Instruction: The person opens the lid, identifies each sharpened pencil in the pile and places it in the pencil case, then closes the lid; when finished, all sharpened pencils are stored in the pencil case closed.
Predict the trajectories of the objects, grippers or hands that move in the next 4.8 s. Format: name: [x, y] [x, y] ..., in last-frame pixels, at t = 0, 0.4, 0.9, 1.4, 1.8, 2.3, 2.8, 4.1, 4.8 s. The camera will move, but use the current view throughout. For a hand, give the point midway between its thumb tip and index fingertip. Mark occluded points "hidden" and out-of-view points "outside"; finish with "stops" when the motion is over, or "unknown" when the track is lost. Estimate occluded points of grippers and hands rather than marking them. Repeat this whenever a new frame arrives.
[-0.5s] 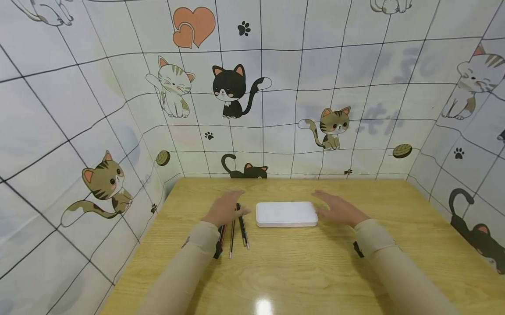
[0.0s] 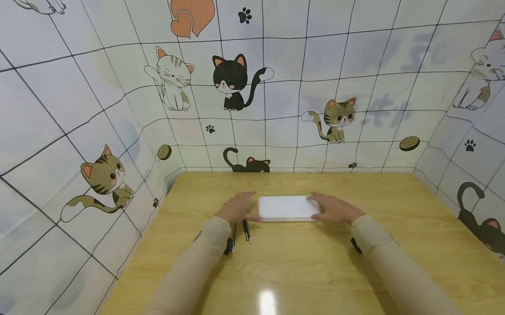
right hand: [313, 208] [310, 208] [310, 207] [308, 210] [302, 208] [301, 208] [300, 210] [309, 203] [311, 186]

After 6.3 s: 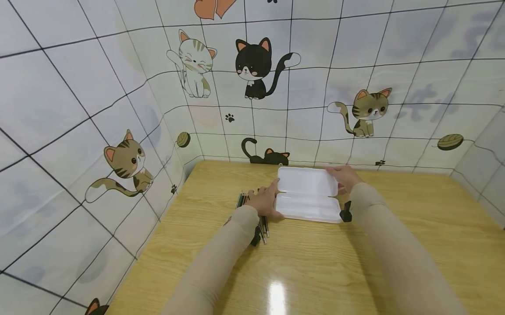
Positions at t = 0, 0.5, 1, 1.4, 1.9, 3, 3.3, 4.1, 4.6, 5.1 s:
left hand: [285, 197] [286, 197] [287, 197] [287, 197] [287, 198] [266, 189] [264, 189] [255, 187] [252, 189] [250, 195]
right hand: [331, 168] [339, 171] [336, 205] [335, 210] stops

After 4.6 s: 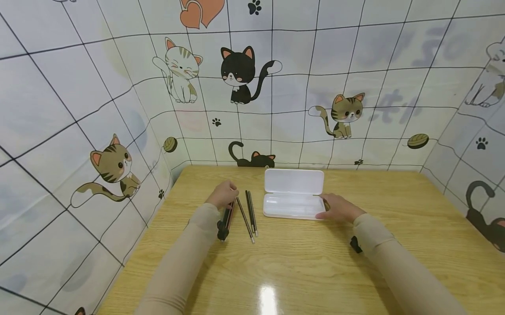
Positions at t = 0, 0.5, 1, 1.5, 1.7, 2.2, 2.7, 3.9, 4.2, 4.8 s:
red pencil: [230, 218] [230, 218] [231, 218] [233, 220] [234, 220] [234, 220] [233, 212] [234, 203] [236, 200] [241, 187]
left hand: [240, 190] [238, 197] [236, 204] [242, 205] [241, 206] [240, 209] [237, 202] [241, 188] [243, 185] [245, 177]

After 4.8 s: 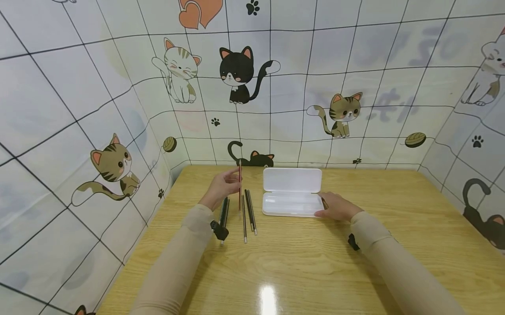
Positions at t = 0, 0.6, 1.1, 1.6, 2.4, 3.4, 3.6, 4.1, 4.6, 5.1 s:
red pencil: [240, 186] [245, 180] [253, 178] [260, 178] [269, 181] [287, 189] [290, 194] [294, 200] stops
left hand: [244, 176] [249, 171] [259, 169] [263, 166] [275, 173] [296, 187] [299, 193] [301, 200] [301, 202] [278, 193]

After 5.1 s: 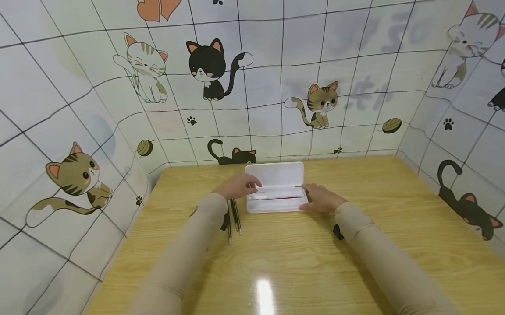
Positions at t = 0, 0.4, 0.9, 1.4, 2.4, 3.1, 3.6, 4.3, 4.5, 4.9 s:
black sharpened pencil: hidden [209, 223] [209, 223] [209, 223] [213, 223] [215, 222] [213, 221] [216, 208] [220, 205] [225, 194]
left hand: [262, 189] [237, 184] [218, 190] [214, 192] [224, 199] [223, 210] [222, 208] [227, 193] [230, 191] [234, 179]

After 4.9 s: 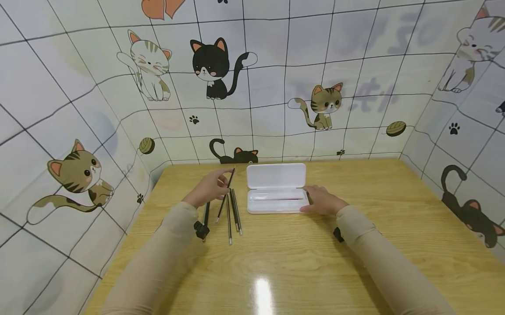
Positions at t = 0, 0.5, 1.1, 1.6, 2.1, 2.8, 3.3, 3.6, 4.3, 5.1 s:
black sharpened pencil: [226, 194] [232, 180] [240, 175] [247, 173] [252, 174] [254, 177] [259, 178] [263, 179] [270, 181] [278, 189]
left hand: [235, 180] [238, 169] [244, 163] [252, 161] [256, 163] [258, 167] [266, 171] [270, 173] [278, 179] [284, 189]

